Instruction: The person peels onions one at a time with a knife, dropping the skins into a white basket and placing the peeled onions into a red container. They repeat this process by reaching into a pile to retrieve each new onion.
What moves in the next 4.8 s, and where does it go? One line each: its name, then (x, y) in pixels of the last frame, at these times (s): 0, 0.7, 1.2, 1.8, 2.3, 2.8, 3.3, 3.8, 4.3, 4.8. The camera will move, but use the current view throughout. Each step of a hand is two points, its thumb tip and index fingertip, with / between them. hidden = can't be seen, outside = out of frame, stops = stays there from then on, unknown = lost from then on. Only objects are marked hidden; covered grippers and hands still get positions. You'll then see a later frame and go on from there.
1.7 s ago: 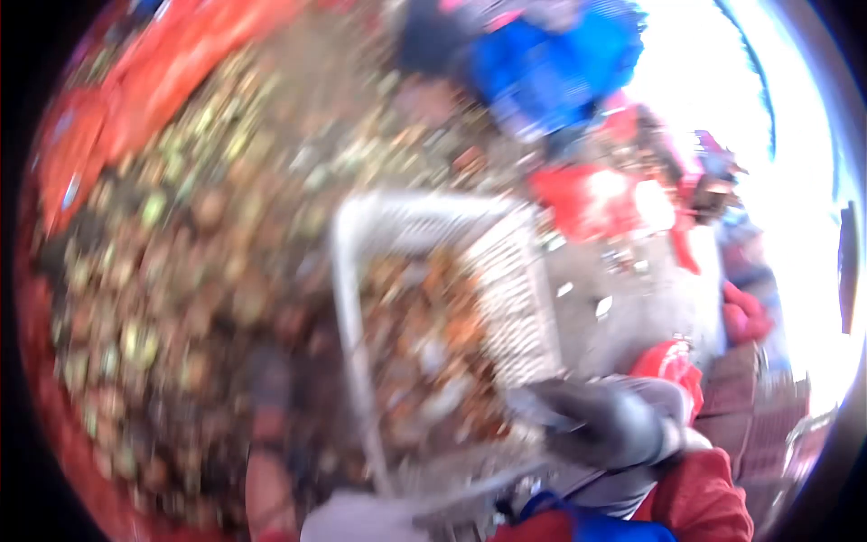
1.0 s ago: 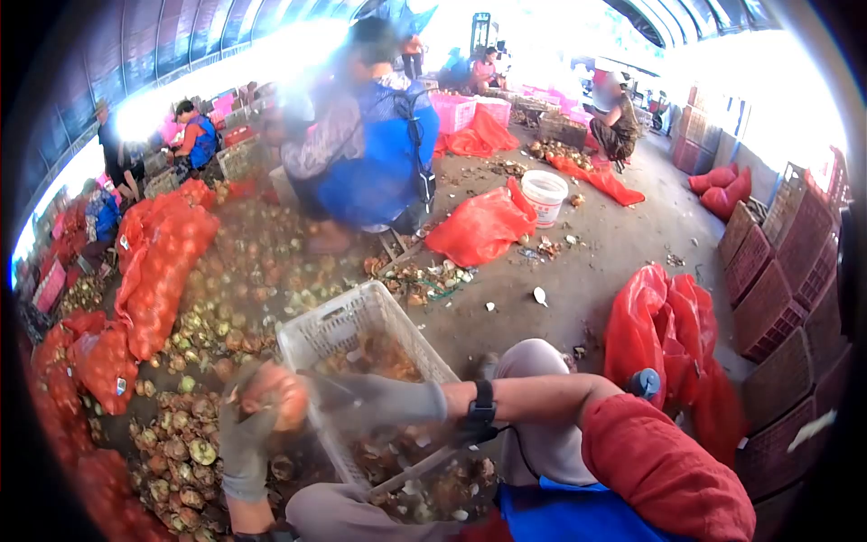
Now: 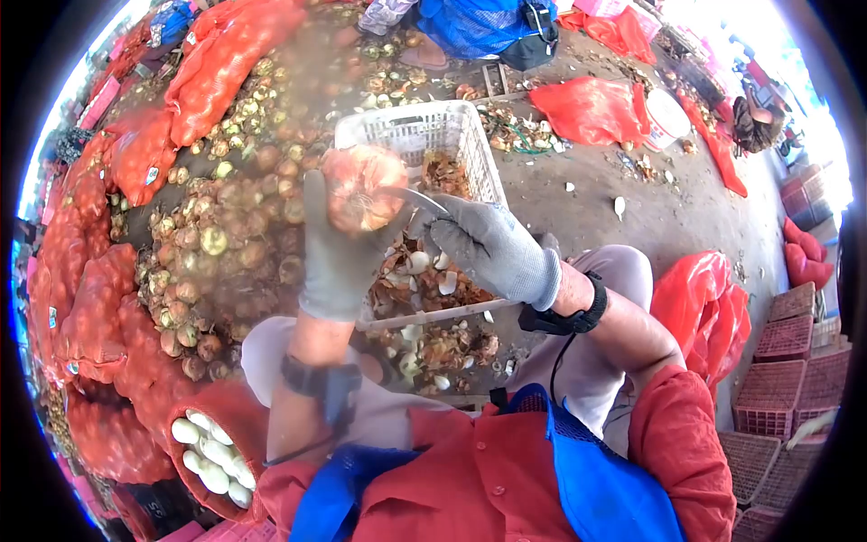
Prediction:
small knife: (428, 205) (444, 206) (431, 215) (448, 166) (474, 122) (487, 134) (459, 245) (431, 228) (418, 233) (462, 206)
large onion: (363, 188) (375, 196) (387, 192) (382, 166) (383, 167) (386, 176) (394, 188) (412, 205) (404, 212) (384, 201)
left hand: (300, 170)/(362, 151) (326, 187)/(371, 151) (347, 169)/(381, 153) (410, 191)/(393, 152) (386, 212)/(375, 139) (396, 194)/(373, 141) (364, 179)/(399, 168) (447, 236)/(428, 175) (423, 225)/(430, 208) (389, 225)/(376, 171)
right hand: (433, 226)/(423, 221) (440, 235)/(434, 218) (420, 230)/(423, 247) (431, 192)/(418, 170) (455, 149)/(445, 136) (458, 178)/(475, 175) (447, 220)/(438, 232) (476, 226)/(461, 204) (461, 233)/(457, 215) (466, 220)/(468, 216)

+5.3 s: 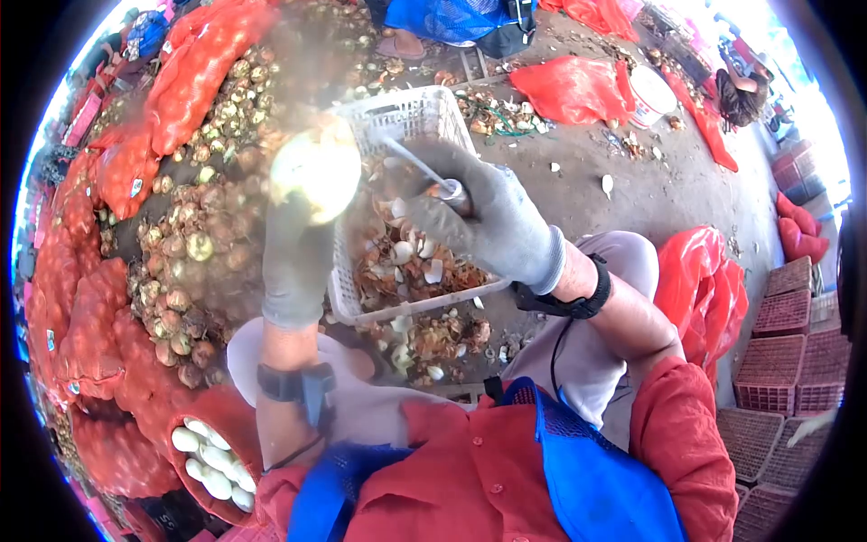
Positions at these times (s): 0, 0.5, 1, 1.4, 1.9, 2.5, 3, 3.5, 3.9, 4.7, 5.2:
small knife: (428, 172) (415, 119) (361, 171) (362, 164) (401, 132) (396, 169) (447, 128) (381, 186) (393, 183) (415, 178) (431, 148)
large onion: (316, 171) (316, 196) (339, 203) (345, 175) (360, 181) (379, 212) (368, 188) (347, 165) (340, 173) (389, 221) (375, 194)
left hand: (290, 192)/(305, 139) (291, 219)/(323, 140) (348, 234)/(339, 146) (361, 198)/(327, 137) (360, 204)/(344, 143) (387, 228)/(364, 156) (353, 178)/(374, 148) (367, 169)/(370, 138) (375, 182)/(353, 142) (406, 245)/(384, 175) (397, 215)/(357, 149)
right hand: (416, 216)/(407, 168) (430, 146)/(396, 122) (401, 206)/(378, 135) (397, 188)/(366, 122) (417, 163)/(420, 95) (431, 217)/(398, 168) (443, 173)/(416, 132) (383, 198)/(391, 124) (386, 174)/(368, 122) (431, 226)/(398, 165) (432, 180)/(423, 128)

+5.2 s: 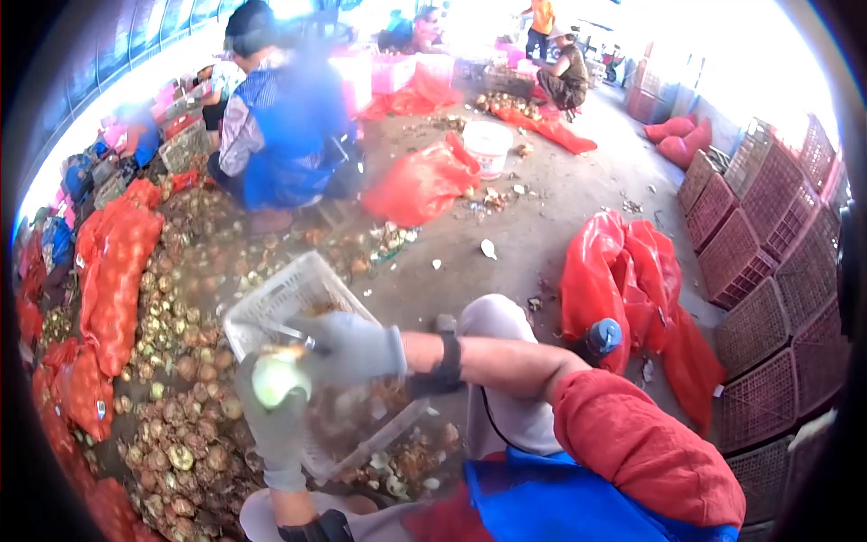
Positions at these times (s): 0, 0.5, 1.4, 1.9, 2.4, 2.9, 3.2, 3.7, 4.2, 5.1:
small knife: (295, 335) (292, 306) (278, 338) (276, 382) (285, 285) (276, 353) (281, 307) (284, 352) (271, 387) (311, 310)
large onion: (280, 378) (244, 373) (238, 381) (266, 379) (264, 387) (269, 384) (240, 380) (262, 391) (250, 383) (151, 471)
left hand: (301, 387)/(255, 351) (238, 376)/(245, 343) (237, 389)/(235, 346) (302, 386)/(228, 345) (285, 393)/(212, 358) (306, 401)/(239, 353) (231, 396)/(234, 346) (253, 410)/(246, 348) (241, 408)/(226, 341) (146, 494)/(139, 454)
right hand: (306, 356)/(285, 322) (312, 317)/(304, 285) (287, 341)/(267, 305) (308, 384)/(263, 329) (300, 306)/(281, 284) (301, 365)/(268, 331) (296, 324)/(273, 316) (293, 380)/(287, 359) (294, 397)/(257, 336) (324, 326)/(298, 298)

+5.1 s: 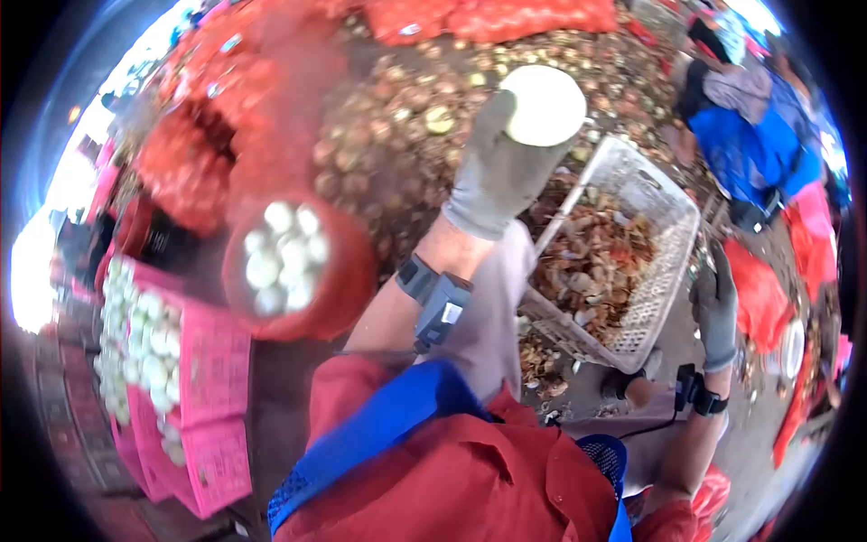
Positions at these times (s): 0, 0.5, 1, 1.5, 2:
small knife: (710, 257) (696, 251) (674, 244) (656, 210) (687, 236)
large onion: (542, 106) (282, 223) hidden hidden hidden
left hand: (505, 97)/(546, 86) (266, 225)/(297, 196) (466, 187)/(460, 179) (503, 224)/(496, 207) (598, 135)/(599, 123)
right hand: (702, 275)/(714, 240) (692, 266)/(694, 241) (675, 254)/(677, 232) (662, 233)/(672, 211) (672, 241)/(682, 210)

